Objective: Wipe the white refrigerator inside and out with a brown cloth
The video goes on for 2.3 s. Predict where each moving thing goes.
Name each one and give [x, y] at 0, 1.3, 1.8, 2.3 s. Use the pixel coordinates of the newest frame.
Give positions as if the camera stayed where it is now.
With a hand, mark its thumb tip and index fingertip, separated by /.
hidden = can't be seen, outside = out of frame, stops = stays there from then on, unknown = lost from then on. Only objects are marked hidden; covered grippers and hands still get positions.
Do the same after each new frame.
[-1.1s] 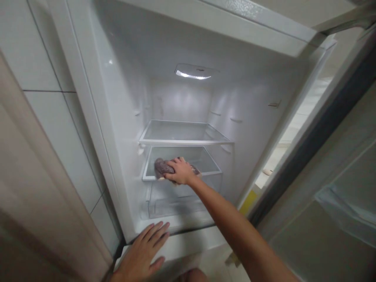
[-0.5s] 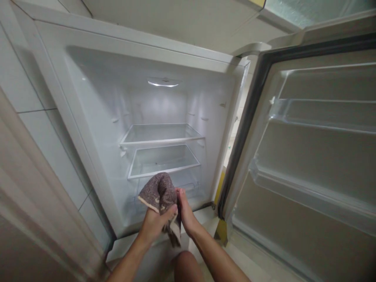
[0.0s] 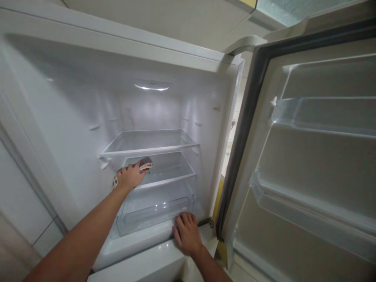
brown patterned cloth: [135, 169] [160, 176] [181, 168] [153, 174]
left hand: [146, 169]/[139, 161] [164, 178]/[164, 175] [184, 172]/[183, 168] [159, 174]/[158, 171]

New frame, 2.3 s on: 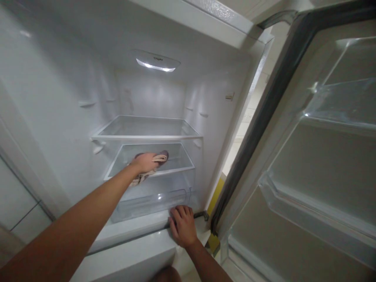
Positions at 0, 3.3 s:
brown patterned cloth: [151, 164] [133, 153]
left hand: [157, 164]/[157, 160] [150, 154]/[143, 152]

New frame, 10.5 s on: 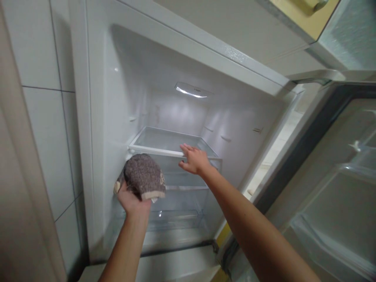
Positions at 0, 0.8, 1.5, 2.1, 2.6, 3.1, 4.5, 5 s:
brown patterned cloth: hidden [157, 177] [167, 203] [164, 218] [183, 239] [189, 245] [183, 178] [182, 166]
right hand: [180, 162]/[180, 146] [178, 162]/[180, 147] [184, 207]/[177, 194] [188, 251]/[185, 249] [192, 231]/[185, 232] [197, 236]/[198, 234] [181, 179]/[181, 172] [171, 164]/[181, 160]

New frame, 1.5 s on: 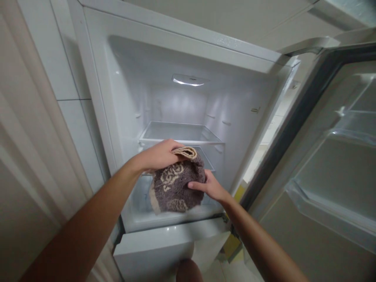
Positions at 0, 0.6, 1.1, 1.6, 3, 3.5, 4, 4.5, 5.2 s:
brown patterned cloth: [177, 182] [176, 193] [194, 210] [199, 214] [190, 164] [189, 154] [161, 159] [176, 150] [158, 166]
left hand: [185, 160]/[187, 164] [173, 165]/[169, 169] [192, 230]/[197, 212] [192, 245]/[198, 216] [155, 249]/[170, 229] [157, 250]/[170, 228] [155, 256]/[169, 229] [159, 242]/[169, 228] [157, 257]/[169, 229]
right hand: [191, 183]/[185, 175] [198, 215]/[197, 216] [201, 203]/[196, 204] [206, 207]/[206, 205] [188, 165]/[188, 159] [178, 153]/[187, 149] [148, 163]/[149, 156] [169, 151]/[171, 148] [150, 171]/[148, 163]

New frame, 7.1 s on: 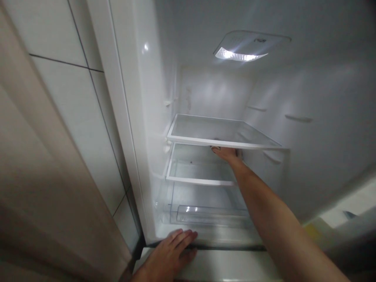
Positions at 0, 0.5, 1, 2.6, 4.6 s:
brown patterned cloth: [186, 145] [184, 149] [211, 173] [173, 154] [241, 175]
left hand: outside/[197, 251] outside/[196, 251] [182, 276]/[196, 251] outside/[196, 248] [203, 247]/[207, 242]

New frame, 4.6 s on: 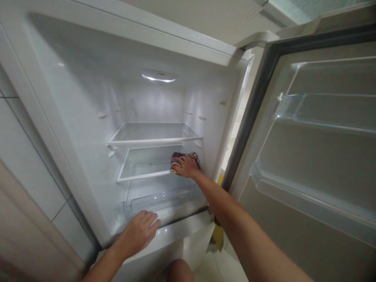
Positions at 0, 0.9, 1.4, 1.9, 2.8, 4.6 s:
brown patterned cloth: [183, 162] [152, 158] [170, 152] [156, 150] [174, 166] [149, 124]
left hand: [155, 223]/[159, 219] [152, 177]/[145, 157] [144, 178]/[145, 161] [139, 174]/[148, 164] [148, 191]/[157, 177] [142, 243]/[155, 233]
right hand: [170, 167]/[173, 159] [141, 163]/[141, 159] [161, 155]/[166, 150] [147, 150]/[150, 147] [173, 167]/[171, 159] [140, 130]/[143, 125]

